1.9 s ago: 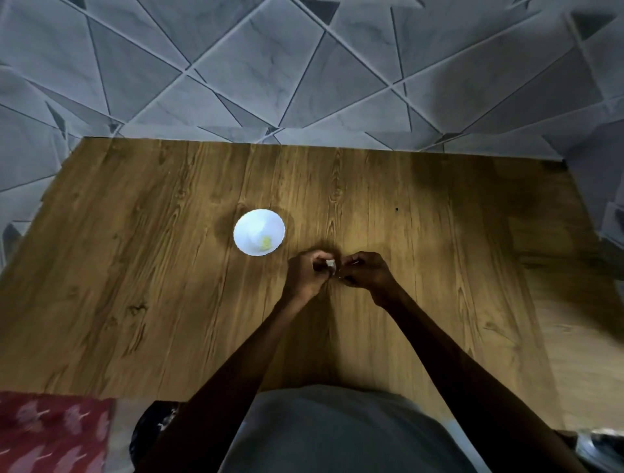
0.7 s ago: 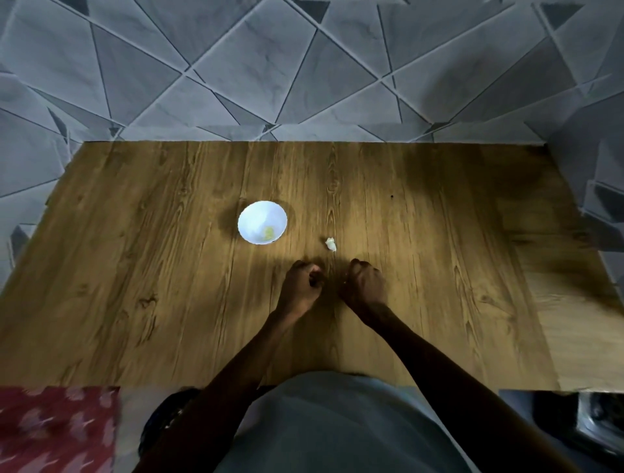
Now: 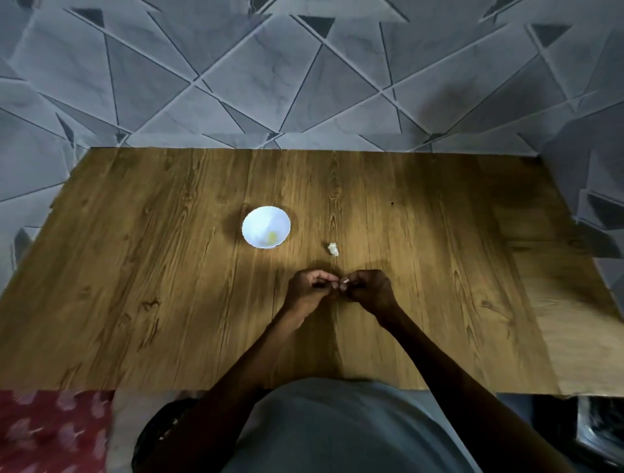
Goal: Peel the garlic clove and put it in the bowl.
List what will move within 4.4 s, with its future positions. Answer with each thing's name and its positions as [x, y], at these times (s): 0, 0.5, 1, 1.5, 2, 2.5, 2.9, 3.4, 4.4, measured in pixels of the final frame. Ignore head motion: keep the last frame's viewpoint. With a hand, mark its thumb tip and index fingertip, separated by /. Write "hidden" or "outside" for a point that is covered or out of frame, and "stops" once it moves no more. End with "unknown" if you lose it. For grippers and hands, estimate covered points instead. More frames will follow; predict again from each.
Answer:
small garlic clove: [344, 282] [340, 275] [337, 271] [339, 275] [341, 282] [340, 271] [340, 275] [332, 264] [336, 272]
left hand: [337, 287]/[338, 281] [336, 279]/[327, 267] [329, 273]/[314, 266] [337, 277]/[318, 267] [328, 282]/[329, 281] [336, 275]/[335, 274] [334, 281]/[332, 284] [326, 267]/[330, 267] [330, 273]/[331, 271]
right hand: [340, 288]/[341, 286] [341, 277]/[339, 279] [343, 273]/[336, 273] [338, 273]/[339, 275] [341, 282]/[341, 282] [340, 269]/[343, 275] [340, 274]/[340, 281] [342, 262]/[336, 262] [338, 272]/[336, 274]

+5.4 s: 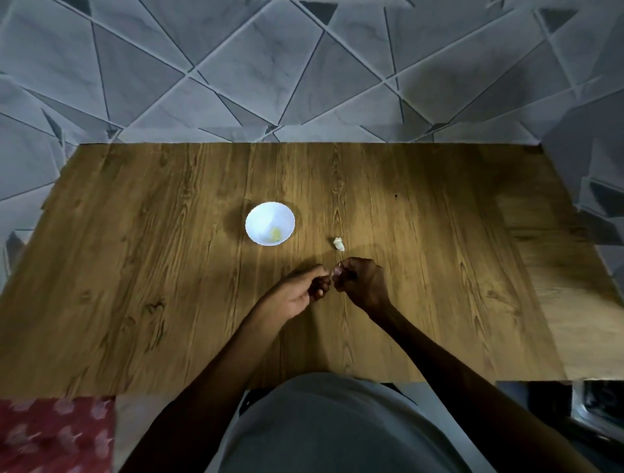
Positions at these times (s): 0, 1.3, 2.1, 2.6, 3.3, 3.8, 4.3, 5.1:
small garlic clove: [335, 272] hidden hidden hidden [329, 268] [327, 264] [323, 260] [321, 261]
left hand: [328, 272]/[330, 275] [316, 271]/[313, 278] [309, 283]/[312, 285] [320, 275]/[317, 280] [325, 269]/[324, 267] [324, 265]/[327, 266] [320, 260]/[326, 260] [318, 265]/[322, 265]
right hand: [336, 271]/[336, 277] [351, 273]/[346, 274] [352, 279]/[347, 281] [359, 276]/[358, 277] [334, 273]/[332, 267] [331, 267]/[329, 261] [332, 264]/[327, 255] [324, 262]/[323, 256]

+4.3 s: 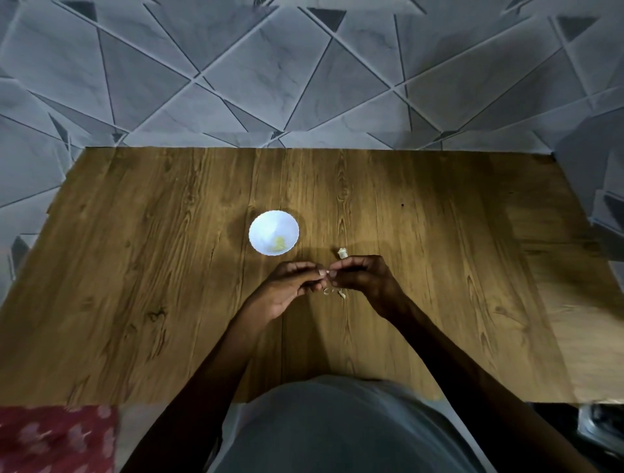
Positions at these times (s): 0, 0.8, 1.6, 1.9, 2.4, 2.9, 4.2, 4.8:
left hand: [324, 274]/[330, 273] [322, 278]/[325, 279] [324, 274]/[330, 279] [324, 267]/[330, 275] [323, 268]/[329, 276] [322, 267]/[326, 277] [313, 272]/[316, 270] [331, 273]/[332, 270]

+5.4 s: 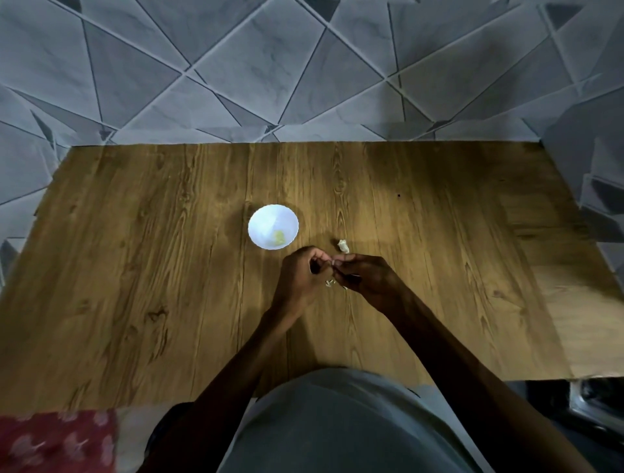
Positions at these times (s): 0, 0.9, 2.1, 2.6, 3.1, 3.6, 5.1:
small garlic clove: [333, 262] [331, 261] [333, 260] [330, 257] [331, 254] [330, 250] [336, 249]
left hand: [329, 266]/[331, 263] [327, 266]/[326, 266] [330, 260]/[331, 258] [324, 261]/[325, 263] [326, 258]/[328, 261] [324, 252]/[326, 251] [331, 256]/[329, 252]
right hand: [337, 267]/[333, 259] [337, 263]/[332, 259] [336, 266]/[333, 260] [334, 265]/[331, 257] [334, 258]/[331, 252] [338, 256]/[331, 248] [341, 255]/[336, 247]

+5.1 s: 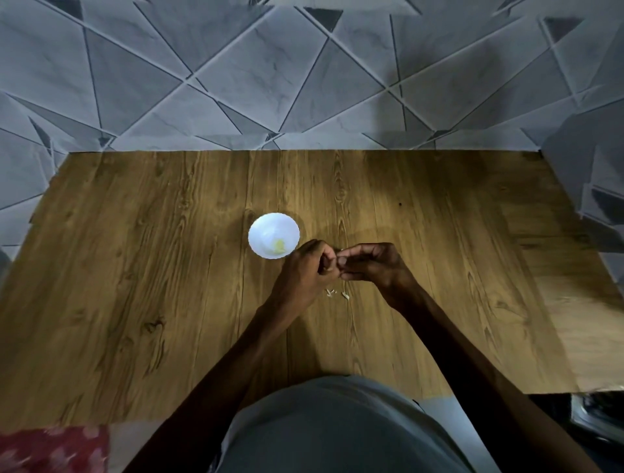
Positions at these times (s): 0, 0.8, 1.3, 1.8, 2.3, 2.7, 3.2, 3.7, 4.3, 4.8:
small garlic clove: [338, 259] [338, 262] [346, 278] hidden hidden hidden [331, 289] [333, 288] [330, 288] [327, 294]
left hand: [334, 266]/[331, 262] [324, 264]/[329, 269] [326, 295]/[324, 289] [288, 292]/[302, 293] [289, 301]/[297, 297] [297, 300]/[309, 303] [327, 290]/[328, 289] [328, 287]/[331, 288] [326, 285]/[329, 290] [320, 294]/[326, 297]
right hand: [344, 265]/[338, 257] [341, 265]/[335, 258] [352, 277]/[345, 274] [331, 280]/[326, 281] [339, 274]/[330, 275] [350, 298]/[346, 295] [337, 294]/[333, 290] [341, 287]/[337, 282] [341, 286]/[336, 283] [333, 290]/[333, 286]

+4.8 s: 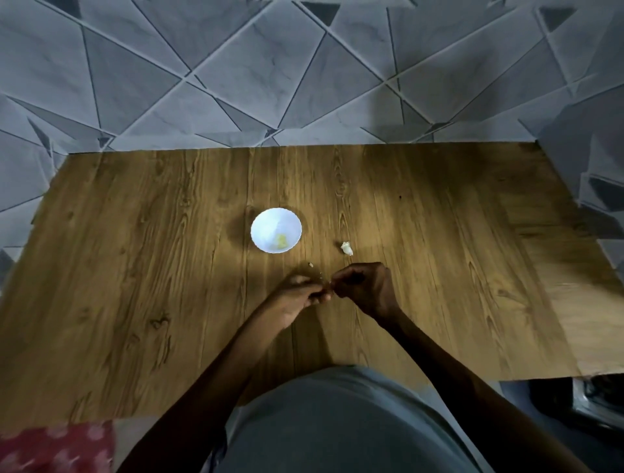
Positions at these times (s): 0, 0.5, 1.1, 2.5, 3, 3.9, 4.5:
small garlic clove: [331, 286] [336, 289] [334, 279] [334, 278] [335, 274] [339, 269] [339, 268]
left hand: [324, 286]/[329, 289] [317, 280]/[327, 292] [330, 279]/[330, 279] [331, 277]/[333, 278] [332, 272]/[332, 272] [334, 270]/[336, 268] [335, 267]/[337, 268]
right hand: [336, 282]/[336, 278] [335, 289]/[332, 288] [346, 282]/[337, 281] [341, 274]/[338, 277] [340, 276]/[336, 271] [338, 272]/[341, 269] [342, 269]/[341, 265]

